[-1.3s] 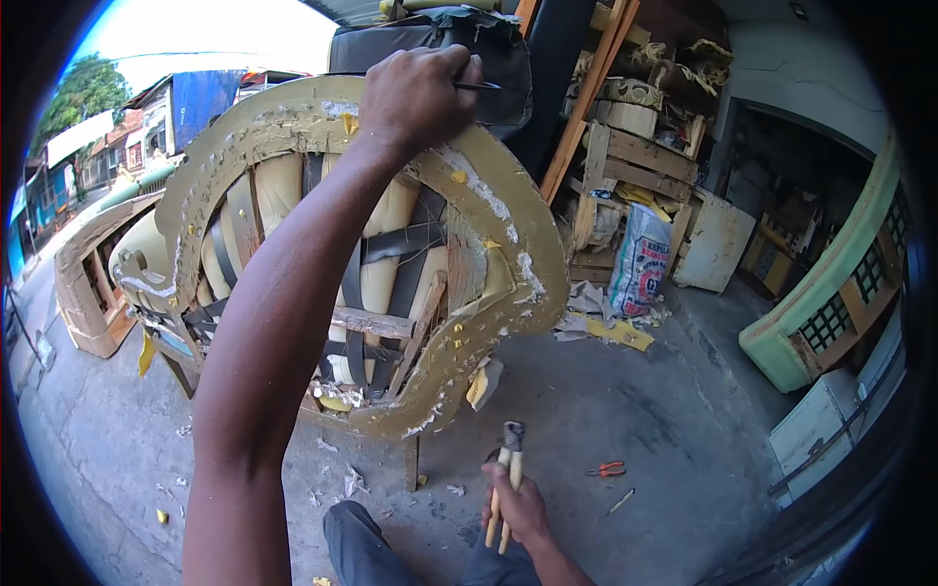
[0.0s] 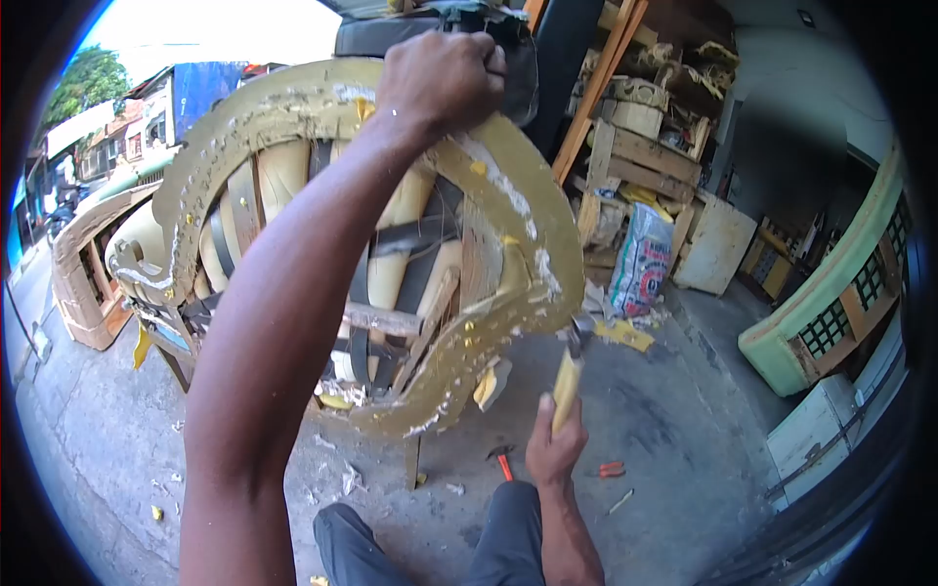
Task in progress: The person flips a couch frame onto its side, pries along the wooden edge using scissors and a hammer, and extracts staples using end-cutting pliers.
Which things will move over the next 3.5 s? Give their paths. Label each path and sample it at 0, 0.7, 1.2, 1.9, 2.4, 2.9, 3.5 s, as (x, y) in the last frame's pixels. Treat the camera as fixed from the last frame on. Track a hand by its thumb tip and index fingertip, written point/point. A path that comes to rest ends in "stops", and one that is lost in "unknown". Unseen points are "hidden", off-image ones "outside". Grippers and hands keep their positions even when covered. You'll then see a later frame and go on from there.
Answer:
end-cutting pliers with cream handles: (570, 366) (569, 378) (508, 419) (463, 429) (498, 449) (521, 462) (533, 413)
dark metal scissors: (490, 75) (496, 73) (495, 70) hidden hidden (490, 425) (462, 432)
right hand: (540, 393)/(548, 393) (541, 402)/(547, 409) (508, 416)/(517, 416) (476, 453)/(486, 448) unknown

